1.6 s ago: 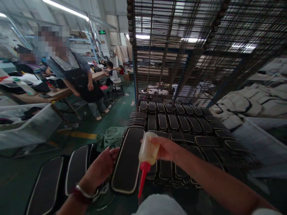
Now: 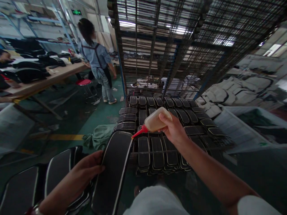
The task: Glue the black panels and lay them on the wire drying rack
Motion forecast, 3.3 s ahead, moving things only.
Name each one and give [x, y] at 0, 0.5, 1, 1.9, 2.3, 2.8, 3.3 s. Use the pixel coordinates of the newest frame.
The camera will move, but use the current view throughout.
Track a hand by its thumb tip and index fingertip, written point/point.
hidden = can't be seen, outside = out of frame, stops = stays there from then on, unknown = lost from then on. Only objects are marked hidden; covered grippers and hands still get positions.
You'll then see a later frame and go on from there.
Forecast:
glue bottle with red nozzle: [156, 121] [154, 129] [153, 137] [153, 152] [148, 141] [149, 126] [153, 125]
black panel with white edging: [112, 171] [115, 171] [116, 170] [114, 158] [121, 157] [132, 156] [130, 156]
left hand: [111, 168]/[115, 155] [115, 164]/[117, 152] [116, 161]/[116, 151] [112, 154]/[114, 142] unknown
right hand: [159, 114]/[158, 116] [158, 122]/[157, 122] [156, 131]/[155, 128] [158, 149]/[155, 139] [155, 132]/[150, 136] [152, 123]/[153, 120] [155, 126]/[156, 117]

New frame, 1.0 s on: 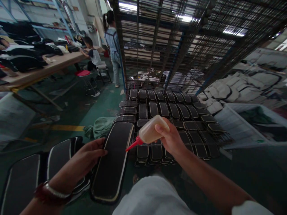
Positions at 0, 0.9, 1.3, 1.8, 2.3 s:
glue bottle with red nozzle: [152, 131] [151, 146] [147, 134] [148, 120] [152, 119]
black panel with white edging: [113, 161] [112, 150] [119, 149] [129, 148] [127, 148]
left hand: [113, 152]/[114, 143] [110, 146]/[112, 134] unknown
right hand: [155, 125]/[154, 122] [156, 142]/[154, 132] [154, 126]/[149, 129] [151, 117]/[152, 113] [154, 120]/[156, 110]

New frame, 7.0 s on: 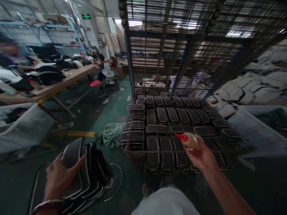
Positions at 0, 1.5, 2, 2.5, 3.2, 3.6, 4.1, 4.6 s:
glue bottle with red nozzle: [191, 141] [176, 128] [172, 129] [173, 124] [175, 125] [178, 128] [180, 124] [179, 121]
black panel with white edging: [72, 162] [134, 189] [133, 181] [132, 186] [134, 188] [132, 184] [132, 171] [133, 167]
left hand: [85, 155]/[67, 153] [135, 168]/[137, 171] [142, 164]/[141, 166] [137, 167]/[137, 166] [136, 169]/[137, 164] [133, 162]/[134, 160] [134, 155]/[128, 148] [135, 152]/[129, 146]
right hand: [193, 138]/[190, 136] [181, 123]/[172, 116] [168, 134]/[166, 116] [176, 120]/[169, 110] [179, 121]/[174, 115] [183, 122]/[176, 118] [186, 117]/[181, 117] [186, 114]/[181, 116]

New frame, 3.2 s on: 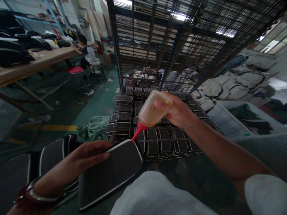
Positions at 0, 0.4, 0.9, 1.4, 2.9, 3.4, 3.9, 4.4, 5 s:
glue bottle with red nozzle: [152, 110] [156, 113] [159, 111] [159, 108] [147, 135] [153, 127] [152, 129] [149, 127] [133, 135]
black panel with white edging: [110, 173] [109, 170] [109, 158] [110, 153] [109, 146] [111, 138] [112, 132] hidden hidden
left hand: [113, 155]/[116, 151] [111, 149]/[114, 148] [111, 142]/[107, 137] [112, 139]/[107, 134] [107, 132]/[105, 129] unknown
right hand: [154, 103]/[153, 101] [159, 106]/[156, 104] [165, 102]/[162, 105] [165, 100]/[162, 104] [152, 130]/[151, 124] [159, 123]/[158, 118] [158, 127]/[158, 119] [157, 120]/[155, 116] [141, 127]/[135, 128]

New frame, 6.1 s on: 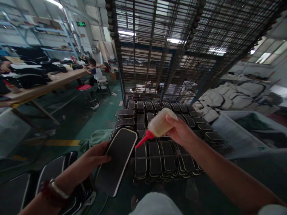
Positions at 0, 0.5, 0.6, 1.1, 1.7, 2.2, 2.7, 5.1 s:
glue bottle with red nozzle: [160, 124] [161, 123] [162, 124] [165, 126] [163, 144] [160, 157] [158, 163] hidden
black panel with white edging: [117, 161] [118, 171] [117, 170] [120, 173] [122, 176] [122, 169] [118, 160] hidden
left hand: [115, 159]/[118, 144] [112, 168]/[119, 147] [114, 168]/[118, 149] [120, 169]/[122, 155] [124, 164]/[127, 154] [123, 159]/[123, 150] [116, 152]/[115, 142] unknown
right hand: [165, 117]/[160, 118] [165, 119]/[162, 112] [165, 120]/[163, 114] [169, 120]/[167, 120] [168, 138]/[165, 135] [165, 155]/[162, 143] [163, 162]/[161, 147] unknown

